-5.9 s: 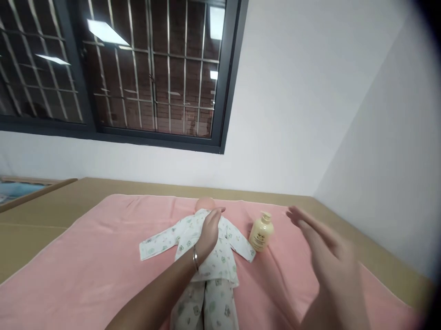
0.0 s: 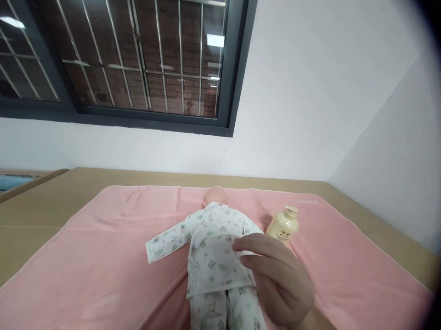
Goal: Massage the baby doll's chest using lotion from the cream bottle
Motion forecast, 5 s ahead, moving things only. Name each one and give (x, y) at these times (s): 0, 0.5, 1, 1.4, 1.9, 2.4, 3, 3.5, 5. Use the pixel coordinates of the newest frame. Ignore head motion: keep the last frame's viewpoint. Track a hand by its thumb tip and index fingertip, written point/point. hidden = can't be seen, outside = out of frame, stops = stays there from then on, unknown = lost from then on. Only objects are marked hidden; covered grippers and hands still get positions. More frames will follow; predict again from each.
right hand: (263, 268)/(245, 266) (276, 277)/(258, 280) (225, 232)/(212, 226) (218, 239)/(210, 219) (215, 241)/(208, 221) (220, 237)/(211, 226) (222, 224)/(227, 208) (222, 224)/(219, 210) (219, 227)/(217, 210)

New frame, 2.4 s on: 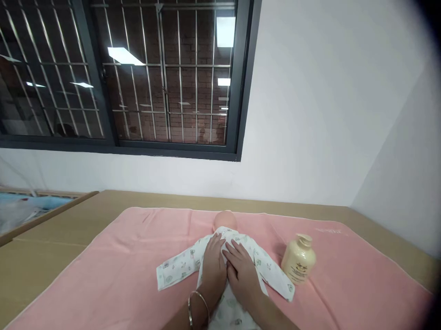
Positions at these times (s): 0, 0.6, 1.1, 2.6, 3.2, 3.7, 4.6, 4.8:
baby doll in white patterned pajamas: (228, 280) (229, 283) (230, 283) (231, 285) (231, 286) stops
left hand: (219, 251)/(225, 239) (221, 242)/(221, 233) (224, 243)/(226, 235) (224, 245)/(227, 237) (223, 246)/(222, 235) (223, 246)/(223, 234) (227, 249)/(233, 244) (225, 248)/(228, 239)
right hand: (231, 263)/(222, 250) (234, 248)/(238, 232) (233, 249)/(230, 233) (230, 252)/(228, 233) (232, 252)/(232, 235) (232, 252)/(232, 236) (233, 258)/(230, 239) (233, 260)/(230, 242)

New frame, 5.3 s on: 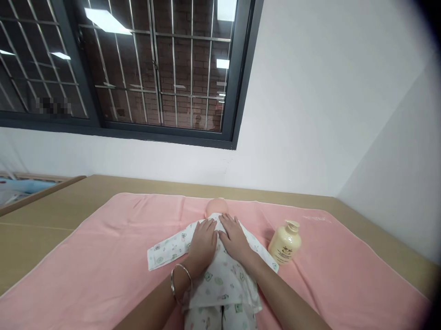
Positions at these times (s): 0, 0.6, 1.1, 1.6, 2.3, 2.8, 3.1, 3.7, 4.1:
right hand: (222, 232)/(218, 218) (221, 237)/(222, 223) (221, 232)/(221, 219) (221, 232)/(221, 218) (223, 230)/(220, 219) (222, 232)/(221, 219) (221, 234)/(217, 219) (221, 235)/(217, 219) (238, 224)/(231, 212)

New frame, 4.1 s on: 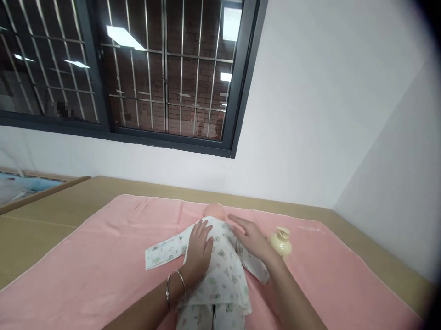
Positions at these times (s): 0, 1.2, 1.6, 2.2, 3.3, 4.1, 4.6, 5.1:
baby doll in white patterned pajamas: (214, 269) (200, 295) (200, 295) (200, 295) (210, 270) (208, 273) (210, 269) (211, 270)
left hand: (209, 238)/(212, 228) (226, 228)/(240, 230) unknown

